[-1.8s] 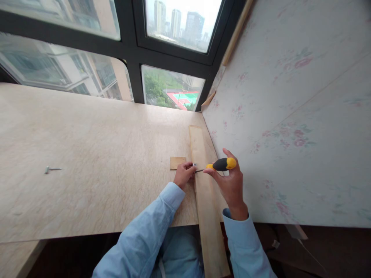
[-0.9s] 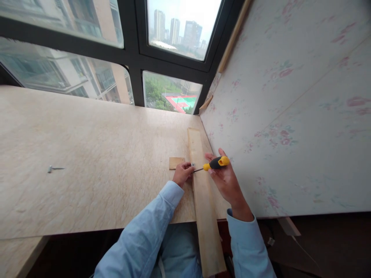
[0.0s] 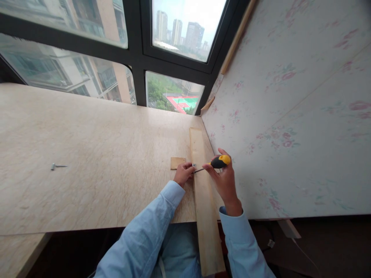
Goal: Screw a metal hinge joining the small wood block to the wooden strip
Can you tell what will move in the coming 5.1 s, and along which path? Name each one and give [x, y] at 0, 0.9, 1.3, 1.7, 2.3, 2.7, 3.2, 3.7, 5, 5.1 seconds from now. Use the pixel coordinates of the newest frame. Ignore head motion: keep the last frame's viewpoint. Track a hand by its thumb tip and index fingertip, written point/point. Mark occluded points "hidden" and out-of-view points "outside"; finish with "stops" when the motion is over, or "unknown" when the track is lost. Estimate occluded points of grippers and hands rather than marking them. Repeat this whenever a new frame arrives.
right hand: [204, 164]/[219, 149] [202, 168]/[214, 151] [209, 171]/[212, 154] [202, 168]/[216, 156] [207, 168]/[217, 158] [214, 171]/[218, 152] [208, 168]/[219, 155] [207, 168]/[215, 158] stops

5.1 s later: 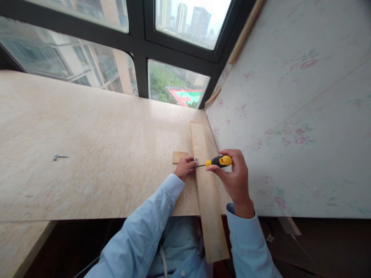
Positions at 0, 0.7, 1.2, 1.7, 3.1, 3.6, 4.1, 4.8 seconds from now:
right hand: [208, 164]/[219, 153] [210, 165]/[222, 152] [210, 168]/[218, 155] [218, 171]/[226, 150] [209, 164]/[216, 152] [215, 168]/[220, 146] [212, 165]/[222, 147] [215, 166]/[227, 146]

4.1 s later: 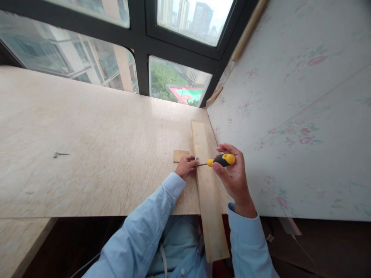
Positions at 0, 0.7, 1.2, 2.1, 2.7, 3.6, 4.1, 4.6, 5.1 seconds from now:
yellow and black screwdriver: [219, 161] [221, 160] [221, 161] [220, 166] [219, 162] [219, 149] [220, 148] [220, 150] [216, 150]
right hand: [214, 164]/[224, 146] [217, 165]/[229, 145] [212, 163]/[224, 148] [219, 171]/[225, 151] [220, 170]/[227, 149] [218, 153]/[228, 139] [221, 151]/[230, 138] [213, 150]/[227, 141] [210, 152]/[220, 142]

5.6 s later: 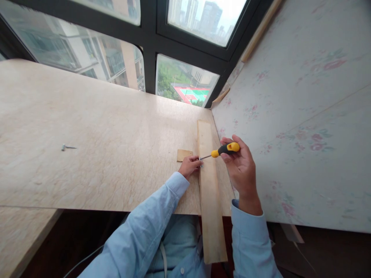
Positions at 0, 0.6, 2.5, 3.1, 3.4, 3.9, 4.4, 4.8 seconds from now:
yellow and black screwdriver: [223, 150] [222, 152] [244, 159] [223, 167] [221, 167] [220, 168] [220, 167] [219, 162]
long wooden strip: [210, 189] [210, 189] [210, 190] [211, 192] [211, 193] [210, 193] [209, 194] [210, 197]
right hand: [224, 154]/[232, 137] [221, 155]/[229, 141] [242, 146]/[253, 145] [215, 155]/[220, 157] [215, 157]/[220, 157] [216, 162]/[221, 156] [218, 168]/[220, 161] [208, 175]/[211, 165]

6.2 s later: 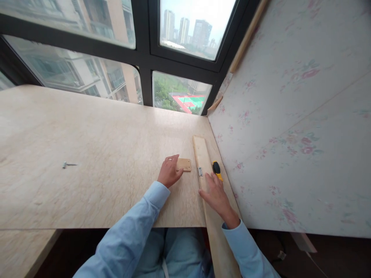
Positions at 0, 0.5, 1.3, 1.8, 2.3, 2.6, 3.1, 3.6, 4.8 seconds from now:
long wooden strip: [212, 208] [211, 204] [210, 192] [211, 200] [211, 201] stops
small wood block: [184, 164] [182, 167] [187, 175] [187, 173] [185, 170] [184, 171] [185, 171] [185, 171] [191, 171]
left hand: [181, 168]/[180, 155] [184, 173]/[181, 156] [191, 186]/[184, 162] [188, 180]/[181, 160] [186, 174]/[184, 168] [186, 174]/[183, 168] [187, 173]/[182, 164] [187, 173]/[182, 164] [194, 171]/[191, 167]
right hand: [202, 189]/[204, 174] [200, 181]/[203, 166] [201, 175]/[197, 168] [200, 175]/[197, 172] [199, 175]/[197, 171] [200, 176]/[197, 170] [201, 177]/[197, 169] [201, 178]/[196, 168] [199, 177]/[197, 166]

